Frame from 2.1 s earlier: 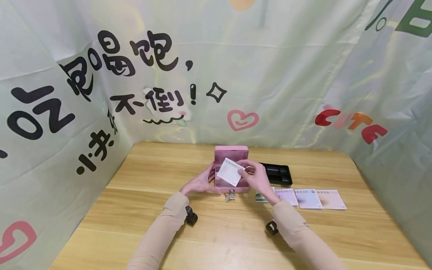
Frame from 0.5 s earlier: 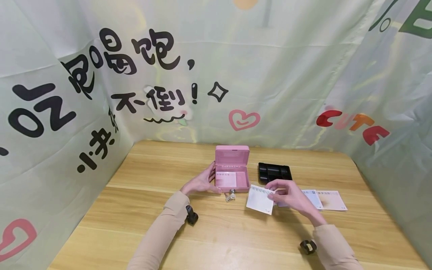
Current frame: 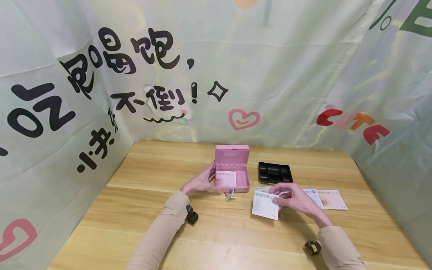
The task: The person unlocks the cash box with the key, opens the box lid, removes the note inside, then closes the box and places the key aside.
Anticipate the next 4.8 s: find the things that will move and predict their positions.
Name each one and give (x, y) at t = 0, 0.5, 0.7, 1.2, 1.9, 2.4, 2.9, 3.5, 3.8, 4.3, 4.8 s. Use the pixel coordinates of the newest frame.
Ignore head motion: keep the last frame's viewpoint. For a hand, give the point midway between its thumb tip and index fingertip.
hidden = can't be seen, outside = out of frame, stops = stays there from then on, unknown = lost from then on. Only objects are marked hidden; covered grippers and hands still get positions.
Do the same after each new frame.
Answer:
pale green folded banknote: (266, 205) (268, 212) (269, 214) stops
right hand: (276, 200) (278, 207) (277, 208) (278, 211) (278, 211) (278, 210) (277, 209) (281, 205) (280, 197) (265, 182) (247, 172)

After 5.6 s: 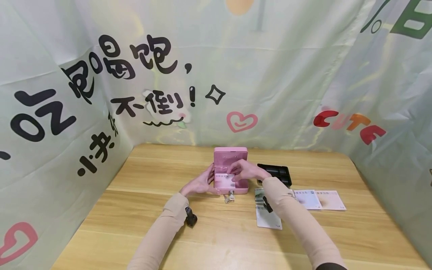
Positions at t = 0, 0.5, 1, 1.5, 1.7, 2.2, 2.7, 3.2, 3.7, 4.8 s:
pink folded banknote: (225, 181) (225, 181) (225, 180) (227, 178) (228, 177) (232, 174) (241, 177) (255, 184) (267, 191) (288, 204)
right hand: (233, 179) (233, 177) (233, 175) (235, 171) (236, 170) (242, 166) (253, 171) (266, 177) (279, 183) (299, 194)

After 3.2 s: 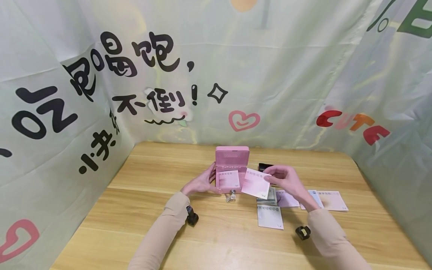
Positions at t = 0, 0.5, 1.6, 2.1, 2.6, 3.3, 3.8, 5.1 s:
pink folded banknote: (257, 184) (269, 191) (291, 204) (295, 209) (297, 212) (298, 217) (298, 219) (297, 220)
right hand: (268, 177) (281, 184) (301, 194) (305, 199) (306, 203) (306, 208) stops

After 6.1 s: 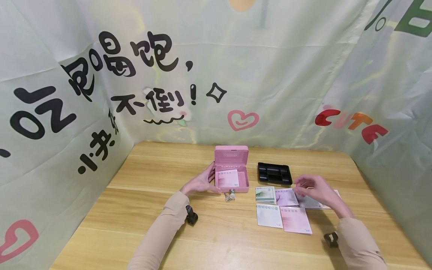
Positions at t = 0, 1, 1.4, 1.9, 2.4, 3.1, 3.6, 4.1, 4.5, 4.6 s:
right hand: (298, 189) (264, 172) (254, 170) (241, 173) (235, 178) stops

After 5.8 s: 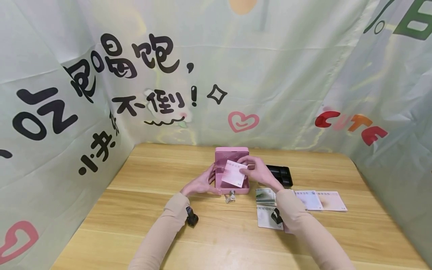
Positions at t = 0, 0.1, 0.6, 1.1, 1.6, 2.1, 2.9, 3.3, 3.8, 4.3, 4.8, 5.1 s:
pink folded banknote: (234, 173) (236, 174) (244, 176) (258, 181) (275, 189) (291, 197) (317, 210) (327, 215) (330, 221) (327, 224) stops
right hand: (242, 168) (244, 168) (253, 170) (267, 174) (283, 182) (300, 190) (324, 202) (334, 207) (336, 212) (332, 216) stops

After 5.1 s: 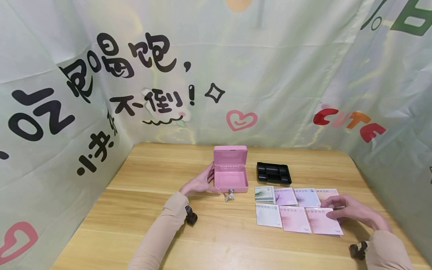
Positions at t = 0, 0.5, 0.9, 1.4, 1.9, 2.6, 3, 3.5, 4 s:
right hand: (331, 214) (333, 209) (335, 199) (323, 186) (308, 173) (289, 164) (281, 163) (275, 170) (274, 175)

